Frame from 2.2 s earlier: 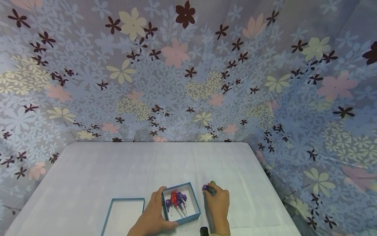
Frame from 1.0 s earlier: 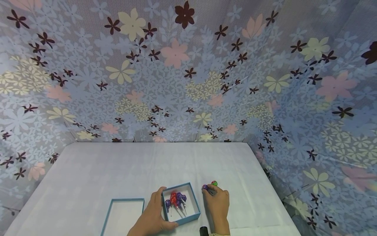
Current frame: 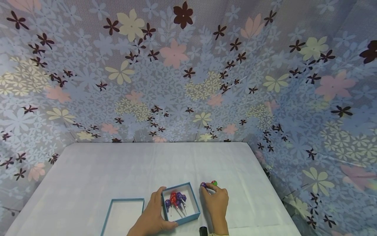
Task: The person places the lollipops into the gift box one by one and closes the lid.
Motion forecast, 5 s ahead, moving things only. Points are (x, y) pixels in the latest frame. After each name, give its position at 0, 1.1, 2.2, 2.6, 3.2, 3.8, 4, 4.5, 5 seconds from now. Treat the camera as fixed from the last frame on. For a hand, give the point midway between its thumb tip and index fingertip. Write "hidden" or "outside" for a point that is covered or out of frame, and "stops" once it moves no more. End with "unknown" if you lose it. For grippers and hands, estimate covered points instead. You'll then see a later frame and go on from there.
purple lollipop: (203, 186) (201, 184) (186, 187) (185, 190) stops
right hand: (209, 184) (206, 183) (190, 186) (189, 189) stops

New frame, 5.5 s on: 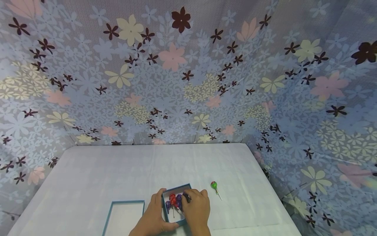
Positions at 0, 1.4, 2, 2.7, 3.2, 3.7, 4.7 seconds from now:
right hand: (189, 192) (199, 184) (209, 180) (214, 182) (216, 182) stops

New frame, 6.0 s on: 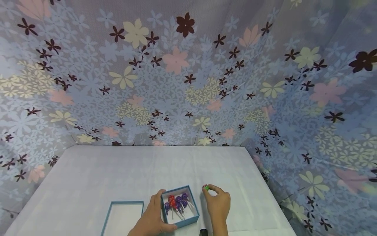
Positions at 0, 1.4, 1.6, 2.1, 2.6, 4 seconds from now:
green lollipop: (206, 187) (182, 191) (182, 193) (181, 195) stops
right hand: (210, 186) (185, 189) (185, 190) (185, 192) stops

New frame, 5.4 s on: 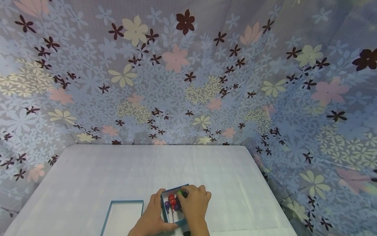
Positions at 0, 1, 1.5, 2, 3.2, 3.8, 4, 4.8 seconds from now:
left hand: (175, 202) (176, 203) (163, 200) (132, 202) (128, 207) (130, 210) (129, 210) (126, 216)
right hand: (184, 189) (184, 187) (181, 186) (161, 193) (145, 212) (143, 218) stops

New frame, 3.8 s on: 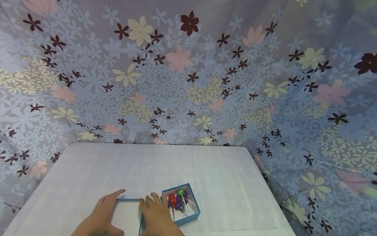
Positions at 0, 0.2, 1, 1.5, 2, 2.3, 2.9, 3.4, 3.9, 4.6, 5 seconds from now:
blue gift box lid: (124, 218) (124, 218) (124, 218) (125, 212) (140, 204) (152, 198) (163, 196) (168, 197) (169, 197) (172, 201) (176, 199)
left hand: (131, 208) (130, 208) (128, 214) (127, 206) (136, 196) (146, 198) (153, 198) (158, 199) (159, 199) (163, 199) (168, 198)
right hand: (144, 216) (144, 217) (143, 217) (143, 213) (162, 201) (176, 191) (188, 187) (191, 186) (194, 185) (194, 200) (196, 198)

